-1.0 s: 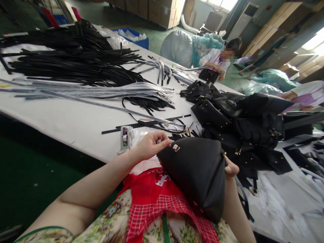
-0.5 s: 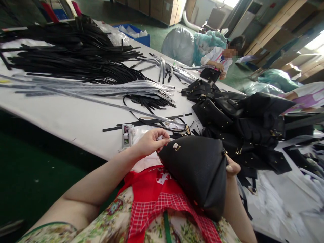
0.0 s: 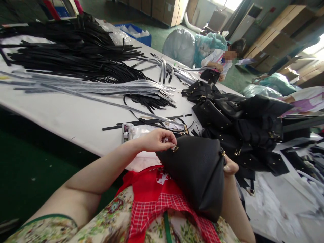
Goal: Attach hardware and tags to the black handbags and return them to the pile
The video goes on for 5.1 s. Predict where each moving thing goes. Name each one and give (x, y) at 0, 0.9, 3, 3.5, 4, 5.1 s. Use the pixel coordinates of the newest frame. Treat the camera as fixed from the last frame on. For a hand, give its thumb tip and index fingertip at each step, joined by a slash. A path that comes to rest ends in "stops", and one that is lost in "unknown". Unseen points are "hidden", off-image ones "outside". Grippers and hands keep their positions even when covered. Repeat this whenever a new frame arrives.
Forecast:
black handbag with gold clasp: (195, 172) (195, 174) (203, 157) (188, 172) (191, 172) (191, 172)
left hand: (175, 147)/(176, 146) (166, 149)/(160, 152) unknown
right hand: (223, 170)/(210, 152) (221, 170)/(208, 151) (205, 164)/(200, 152) (212, 170)/(203, 151) (210, 167)/(201, 152) (210, 170)/(198, 155)

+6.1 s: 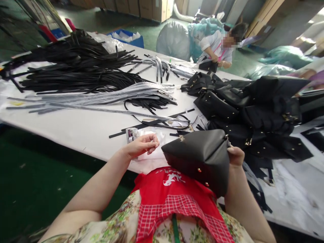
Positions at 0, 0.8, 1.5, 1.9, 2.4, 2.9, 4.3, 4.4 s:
black handbag with gold clasp: (200, 159) (186, 147) (190, 142) (188, 139) (192, 141) (199, 134) (200, 142) (200, 143)
left hand: (157, 144)/(155, 144) (165, 144)/(166, 148) (184, 149)/(178, 157) (182, 149)/(180, 154) (183, 139)/(183, 145) (192, 144)/(193, 148) (193, 155)/(190, 155) (195, 155)/(191, 156)
right hand: (225, 150)/(218, 142) (186, 158)/(186, 154) (194, 148)/(200, 136) (194, 143)/(197, 131) (204, 144)/(200, 134) (213, 148)/(210, 138) (213, 154)/(210, 143) (213, 155)/(210, 144)

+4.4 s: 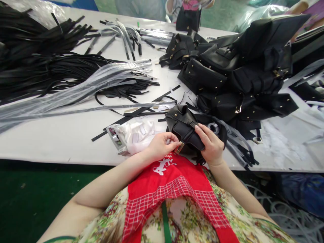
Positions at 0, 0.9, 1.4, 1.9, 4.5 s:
black handbag with gold clasp: (185, 128) (184, 128) (183, 128) (182, 130) (211, 105)
left hand: (181, 143)/(178, 145) (176, 143)/(179, 140) (176, 143)/(176, 145) (183, 138)/(181, 141) (149, 133)/(155, 143)
right hand: (202, 137)/(196, 127) (200, 136)/(194, 126) (198, 136)/(192, 126) (198, 136)/(191, 127) (211, 95)/(211, 97)

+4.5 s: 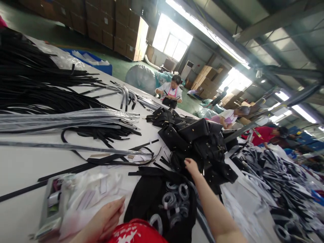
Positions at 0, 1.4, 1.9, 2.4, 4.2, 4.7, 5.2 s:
black handbag with gold buckle: (182, 126) (182, 126) (188, 129) (183, 133) (141, 200) (137, 201) (134, 202)
right hand: (183, 157)/(184, 159) (173, 202)/(169, 204) (188, 139)/(189, 136) (193, 133)/(193, 137) (124, 199)/(120, 201) unknown

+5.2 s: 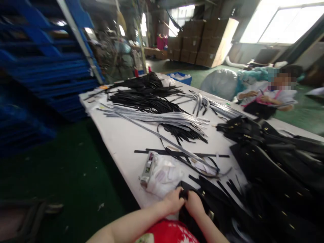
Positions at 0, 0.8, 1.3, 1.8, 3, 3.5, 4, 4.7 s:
black handbag with gold buckle: (191, 206) (198, 209) (231, 210) outside hidden hidden hidden hidden
grey tape dispenser: (148, 169) (148, 169) (148, 169) (148, 169) (152, 169) (163, 171) (176, 174) hidden
clear plastic bag of white tags: (167, 175) (167, 175) (167, 175) (167, 175) (165, 175) (175, 175) (186, 175) hidden
bundle of plastic-wrapped straps: (157, 117) (157, 117) (157, 117) (157, 117) (157, 117) (157, 117) (157, 117) (147, 115)
left hand: (183, 202)/(183, 190) (173, 185)/(173, 181) unknown
right hand: (187, 200)/(183, 197) outside/(199, 218) (263, 196)/(247, 180) outside (166, 190)/(166, 186) unknown

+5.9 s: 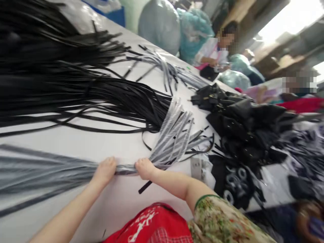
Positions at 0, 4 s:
bundle of plastic-wrapped straps: (122, 169) outside
right hand: (142, 173)/(140, 168) outside

